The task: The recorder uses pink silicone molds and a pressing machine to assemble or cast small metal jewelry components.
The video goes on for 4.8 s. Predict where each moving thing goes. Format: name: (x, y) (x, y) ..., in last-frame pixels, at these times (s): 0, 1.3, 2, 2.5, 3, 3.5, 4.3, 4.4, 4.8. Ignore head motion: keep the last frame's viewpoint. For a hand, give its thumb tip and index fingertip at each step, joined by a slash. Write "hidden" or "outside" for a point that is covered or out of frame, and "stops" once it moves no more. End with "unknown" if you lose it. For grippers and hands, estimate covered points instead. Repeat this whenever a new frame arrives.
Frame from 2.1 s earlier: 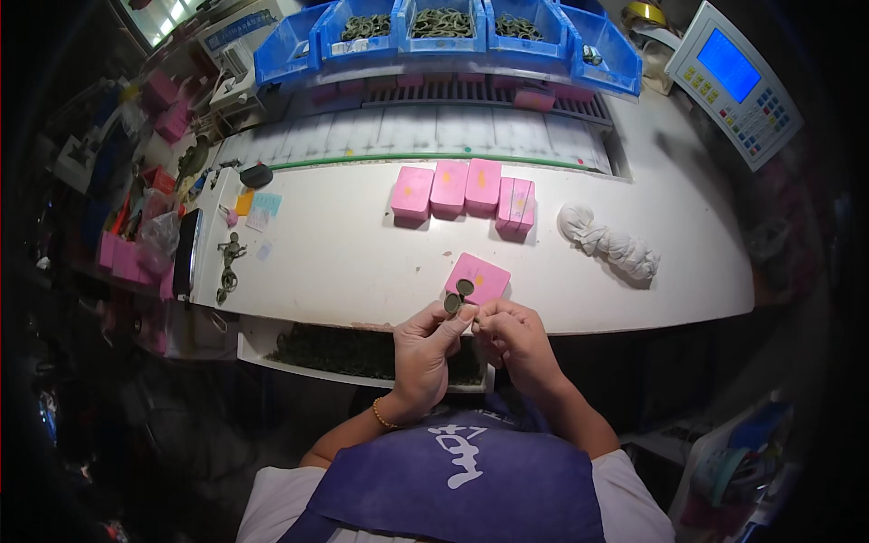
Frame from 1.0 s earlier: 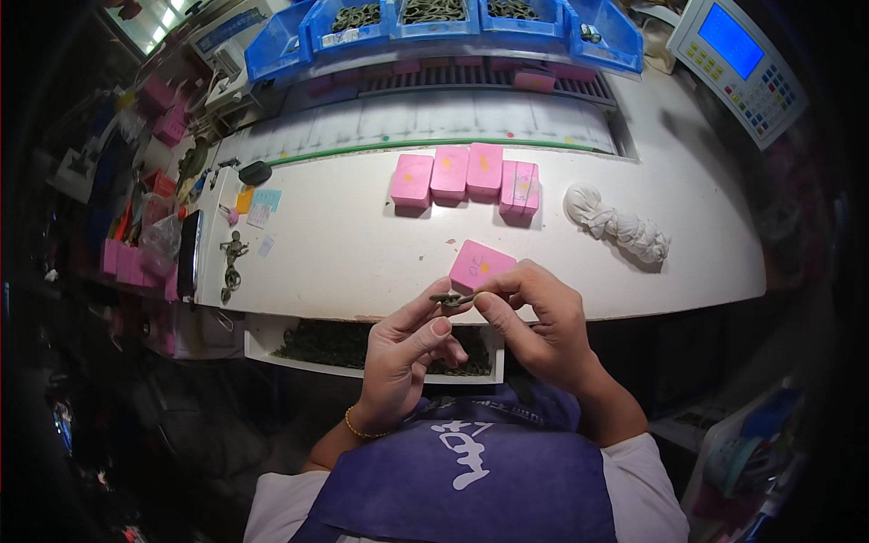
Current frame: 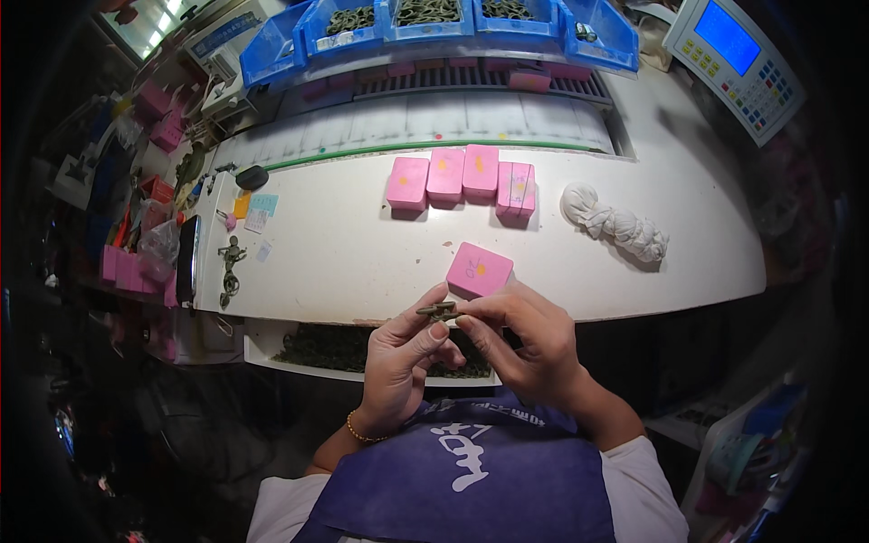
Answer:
left hand: (435, 325)/(441, 286) (436, 322)/(446, 286) (437, 324)/(437, 280) (436, 325)/(423, 277) (437, 330)/(413, 276) (436, 332)/(412, 282) (442, 329)/(418, 281) stops
right hand: (468, 325)/(470, 310) (466, 351)/(452, 317) (453, 347)/(455, 319) (467, 335)/(457, 318) (467, 330)/(461, 310) (462, 323)/(459, 304) stops

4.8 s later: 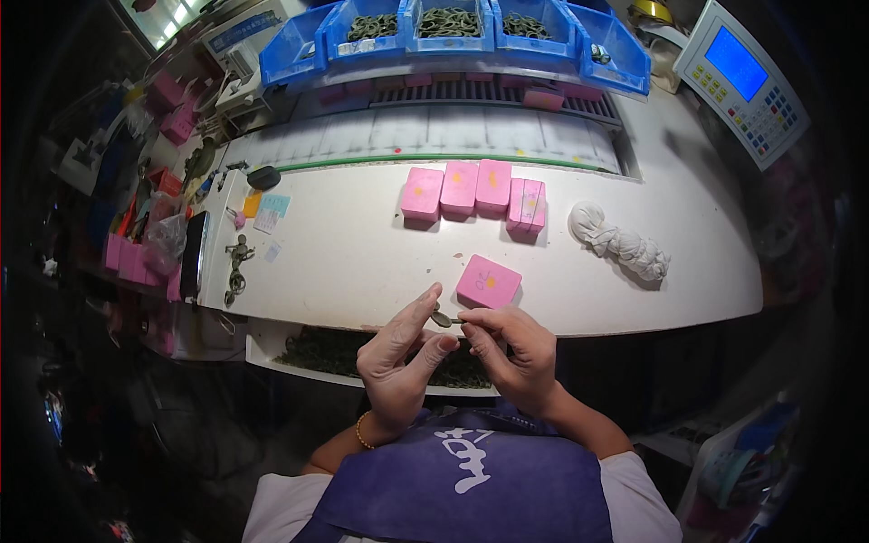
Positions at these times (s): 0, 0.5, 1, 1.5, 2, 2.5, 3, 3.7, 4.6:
green twin-disc jewelry casting: (443, 318) (447, 322) (538, 266) (548, 259) (544, 258) (537, 260) stops
green twin-disc jewelry casting: (240, 250) (240, 250) (240, 250) (240, 250) (285, 272) (374, 312) (434, 292) (427, 310) (424, 306)
left hand: (450, 339)/(433, 294) (444, 341)/(433, 295) (365, 303)/(360, 287) (253, 268)/(232, 261) (256, 237)/(253, 234) (386, 261)/(384, 216) (449, 318)/(462, 289) (447, 315)/(464, 312) (443, 312)/(460, 301)
right hand: (468, 332)/(467, 315) (467, 333)/(463, 315) (550, 280)/(547, 273) (571, 272)/(571, 261) (569, 273)/(569, 264) (469, 301)/(461, 257) (479, 301)/(475, 282) (466, 315)/(476, 305) (470, 307)/(458, 332)

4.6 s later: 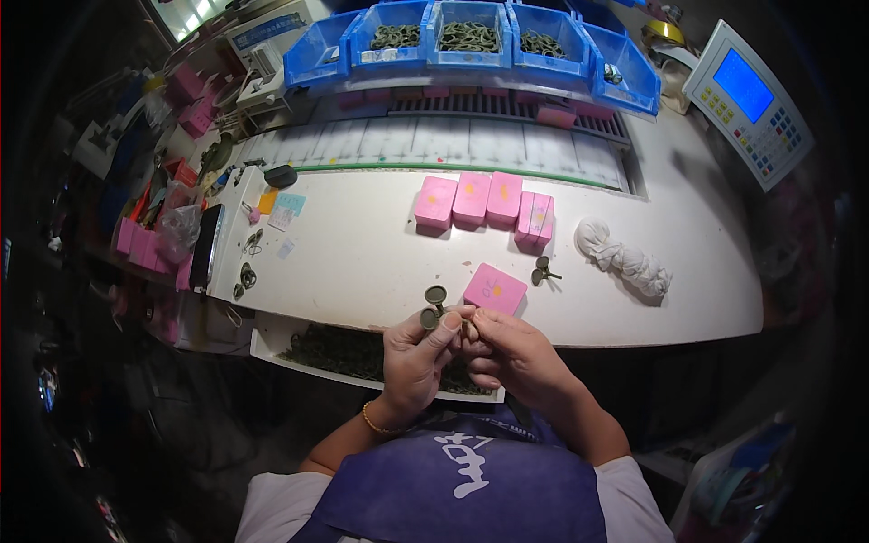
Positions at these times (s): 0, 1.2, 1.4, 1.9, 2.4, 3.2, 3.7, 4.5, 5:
green twin-disc jewelry casting: (434, 307) (445, 308) (446, 307) (447, 304) (447, 305) (451, 302) (572, 273) (565, 252) (565, 252)
green twin-disc jewelry casting: (253, 242) (253, 242) (253, 242) (253, 242) (253, 242) (253, 242) (253, 242) (442, 274) (486, 302)
left hand: (452, 315)/(468, 306) (446, 318)/(464, 345) (442, 317)/(465, 337) (439, 317)/(463, 330) (440, 317)/(463, 333) (443, 316)/(468, 335) (293, 263)/(286, 259) (411, 287)/(405, 290) (471, 314)/(459, 310)
right hand: (479, 311)/(465, 335) (482, 330)/(478, 312) (480, 336)/(478, 312) (471, 345)/(473, 314) (471, 343)/(473, 314) (471, 343)/(476, 313) (590, 280)/(589, 276) (535, 301)/(543, 287) (500, 314)/(509, 300)

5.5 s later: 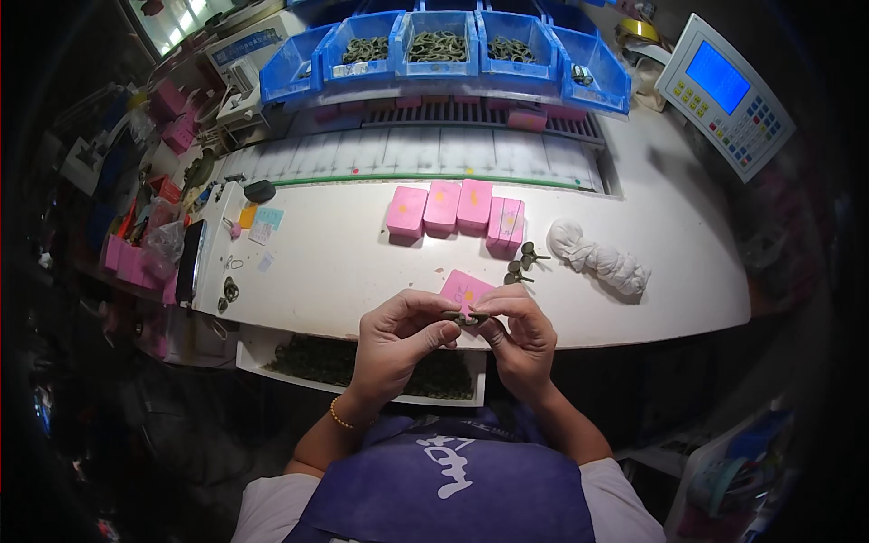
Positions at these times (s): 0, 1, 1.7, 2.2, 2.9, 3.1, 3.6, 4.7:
green twin-disc jewelry casting: (466, 318) (466, 321) (462, 316) (456, 310) (455, 313) (455, 308) (452, 322) (237, 258)
left hand: (452, 327)/(450, 307) (450, 335)/(447, 316) (450, 338)/(444, 320) (450, 341)/(443, 323) (452, 348)/(446, 329) (451, 344)/(444, 323) (451, 332)/(448, 318) (424, 310)/(427, 301)
right hand: (467, 326)/(477, 311) (471, 322)/(480, 304) (458, 358)/(486, 329) (471, 335)/(487, 322) (471, 335)/(486, 324) (471, 332)/(486, 321) (485, 328)/(487, 321) (535, 283)/(542, 267)

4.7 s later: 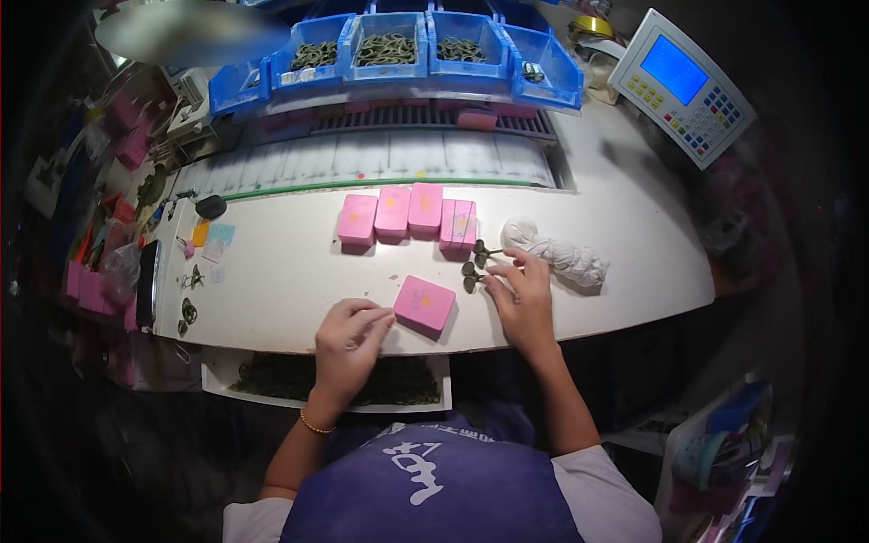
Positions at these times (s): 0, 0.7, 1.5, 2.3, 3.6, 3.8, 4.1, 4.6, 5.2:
pink silicone mold: (424, 305) (424, 305) (424, 305) (424, 305) (408, 286) (395, 296) (398, 277) (378, 259) (414, 199)
green twin-disc jewelry casting: (471, 277) (471, 261) (449, 270) (453, 272) hidden hidden hidden hidden hidden
green twin-disc jewelry casting: (482, 252) (481, 251) (460, 264) (452, 260) hidden hidden hidden hidden hidden
left hand: (381, 318)/(382, 309) (401, 309)/(399, 303) (406, 310)/(403, 304) (456, 287)/(441, 260) (419, 337)/(414, 286) (409, 334)/(400, 281) (396, 310)/(397, 254) (327, 219)/(390, 215) (388, 162)/(429, 180)
right hand: (490, 282)/(496, 266) (485, 270)/(489, 261) (478, 274)/(481, 264) (479, 280)/(468, 262) outside (404, 47)/(400, 37) (422, 278)/(413, 257) (428, 309)/(436, 252) (548, 264)/(536, 225)

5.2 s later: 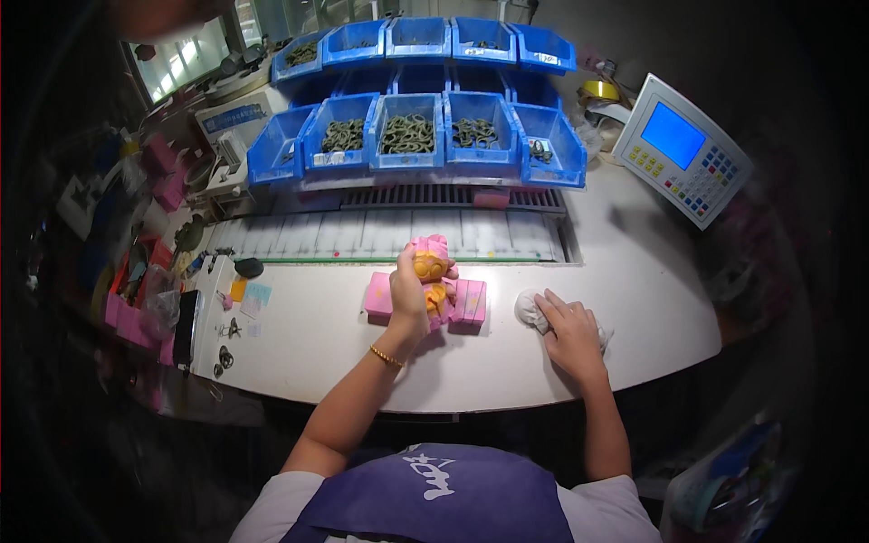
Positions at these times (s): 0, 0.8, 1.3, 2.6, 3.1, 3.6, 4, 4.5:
pink silicone mold: (433, 281) (455, 280) (437, 266) (439, 333) (464, 332) (494, 370) (402, 345) (371, 351)
knotted white cloth pouch: (559, 320) (477, 259) (480, 300) (552, 315) stops
left hand: (412, 244)/(448, 260) (443, 227)/(466, 237) (416, 227)/(444, 243) (440, 314)/(443, 309) (473, 326)/(469, 317) (508, 377)/(514, 360) (424, 369)/(404, 335) (388, 366)/(366, 342)
right hand: (554, 332)/(544, 297) (483, 286)/(468, 257) (487, 332)/(473, 296) (468, 331)/(466, 316) (490, 327)/(485, 318) (515, 316)/(508, 333) (698, 190)/(718, 195) (687, 214)/(715, 214)

